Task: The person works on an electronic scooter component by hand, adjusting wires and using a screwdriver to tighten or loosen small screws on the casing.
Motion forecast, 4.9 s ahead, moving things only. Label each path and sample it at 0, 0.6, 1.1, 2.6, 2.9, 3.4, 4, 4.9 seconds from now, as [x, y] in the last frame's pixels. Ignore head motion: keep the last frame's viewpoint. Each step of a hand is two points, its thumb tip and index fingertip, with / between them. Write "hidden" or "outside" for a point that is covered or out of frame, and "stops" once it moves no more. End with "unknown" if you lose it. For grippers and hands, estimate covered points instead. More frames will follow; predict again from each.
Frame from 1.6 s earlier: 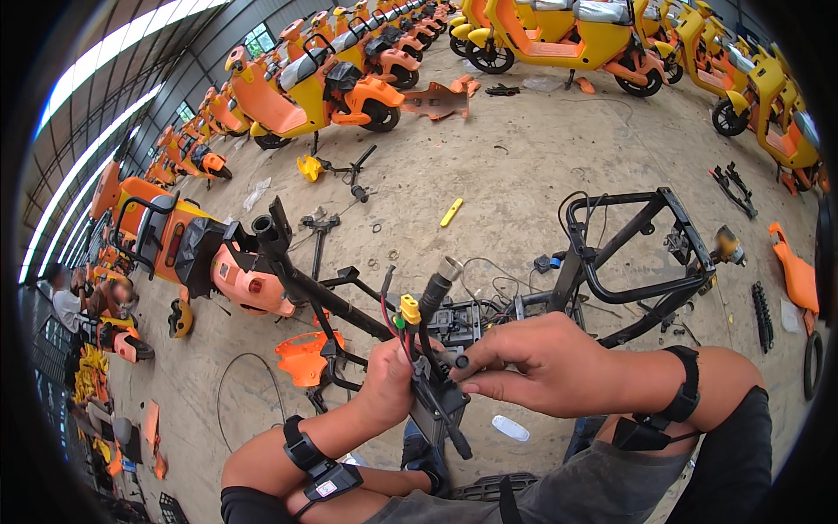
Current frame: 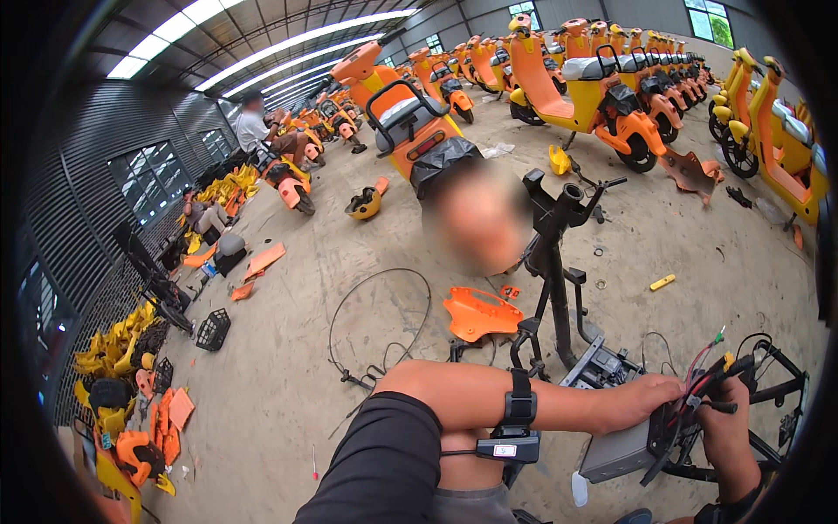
silver controller box with wires: [626, 445] [682, 344] [654, 304] [623, 325] stops
left hand: [685, 386]/[680, 410] [658, 247]/[683, 270] [468, 274]/[467, 300] [385, 516]/[377, 515] [387, 517]/[380, 516] [384, 510]/[380, 519] [389, 515]/[382, 520] outside/[385, 509]
right hand: [691, 403]/[701, 388] [724, 374]/[668, 364] [657, 308]/[642, 326] [624, 319]/[627, 339] stops

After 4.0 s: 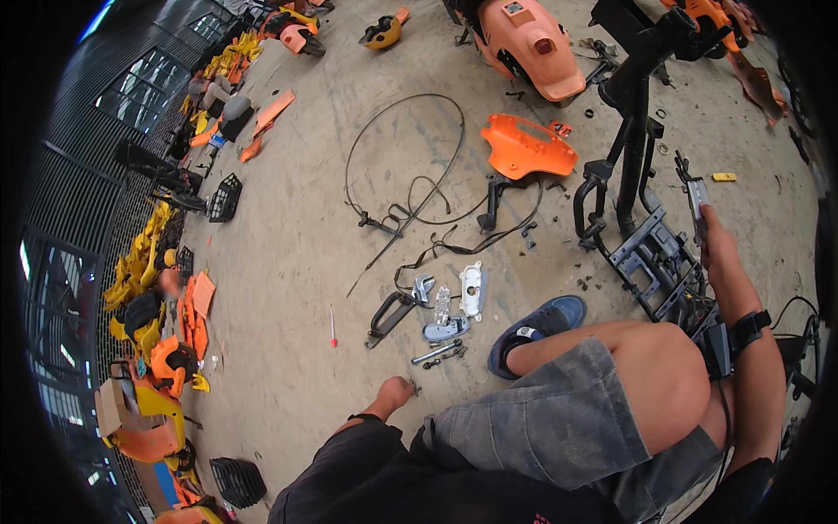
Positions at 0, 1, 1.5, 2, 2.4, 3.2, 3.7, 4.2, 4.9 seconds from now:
left hand: [411, 385]/[405, 390] [422, 396]/[407, 377] [420, 402]/[411, 379] [420, 401]/[411, 380] [417, 398]/[410, 381] [417, 399]/[405, 384] [403, 361]/[388, 349] [411, 350]/[394, 341] [412, 351]/[393, 339]

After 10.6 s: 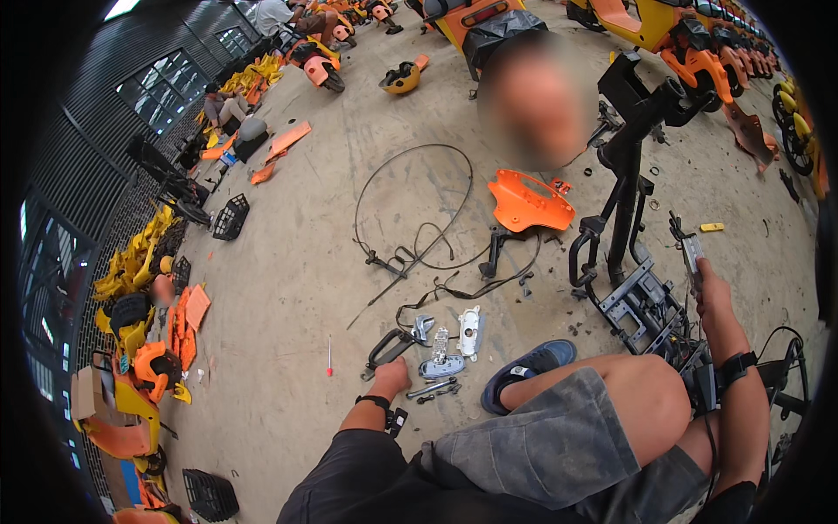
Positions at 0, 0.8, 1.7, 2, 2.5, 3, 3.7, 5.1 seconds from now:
silver controller box with wires: [693, 258] [696, 275] [701, 345] [733, 315] [771, 308] [757, 319] [682, 362] [706, 386]
red-handled screwdriver: [330, 358] [329, 358] [342, 366] [369, 298] hidden hidden hidden hidden
left hand: [407, 382]/[398, 366] [337, 370]/[329, 369] [345, 360]/[347, 364] [353, 293]/[357, 290] [686, 318]/[688, 304] [785, 338]/[765, 345] [706, 371]/[688, 390] [721, 409]/[719, 387]
right hand: [698, 256]/[698, 283] [701, 275]/[701, 297] [713, 346]/[708, 367] [752, 327]/[736, 343] [794, 335]/[757, 329] [772, 356]/[749, 339] [688, 367]/[678, 369] [712, 345]/[692, 350]

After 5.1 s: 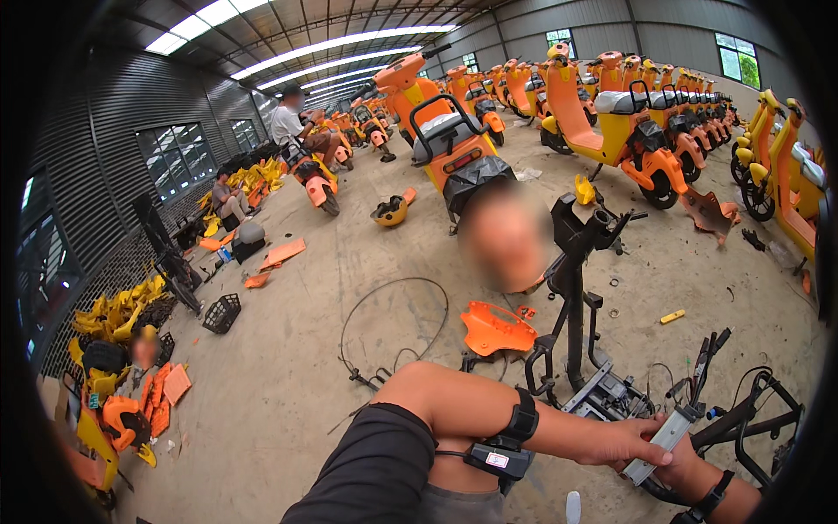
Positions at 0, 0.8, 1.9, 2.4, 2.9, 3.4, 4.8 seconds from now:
silver controller box with wires: [659, 445] [638, 429] [609, 439] [601, 446] [625, 418] [627, 426] [643, 425]
red-handled screwdriver: hidden [650, 456] [648, 443] [672, 416] [631, 488] [625, 467] [695, 384]
left hand: [666, 453]/[670, 441] [667, 419]/[665, 396] [646, 410]/[635, 411] [641, 399]/[639, 409] [655, 354]/[668, 371] [652, 368]/[654, 387] [649, 447]/[648, 412]
right hand: [663, 414]/[643, 423] [656, 423]/[649, 428] [653, 433]/[650, 437] [661, 422]/[662, 416] [636, 480]/[617, 475] [625, 468]/[613, 459] [697, 379]/[695, 353]

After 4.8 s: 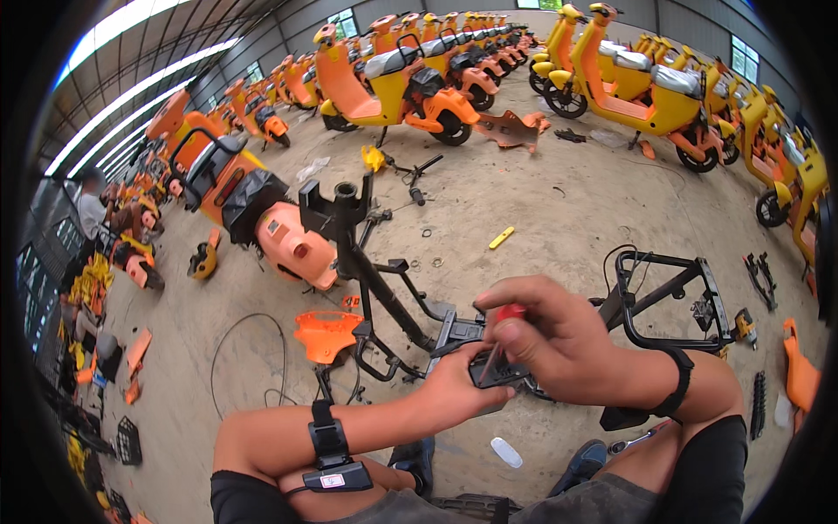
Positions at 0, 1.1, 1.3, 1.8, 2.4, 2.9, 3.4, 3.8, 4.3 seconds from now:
silver controller box with wires: [495, 373] [486, 384] [488, 383] [483, 382] [492, 383] [485, 385] [484, 389] [491, 391] [482, 395]
right hand: [498, 333]/[483, 302] [496, 327]/[484, 299] [501, 318]/[485, 289] [502, 318]/[480, 291] [516, 331]/[499, 299] [524, 310]/[495, 288] [512, 325]/[501, 301] [520, 316]/[498, 299] [514, 330]/[509, 306]

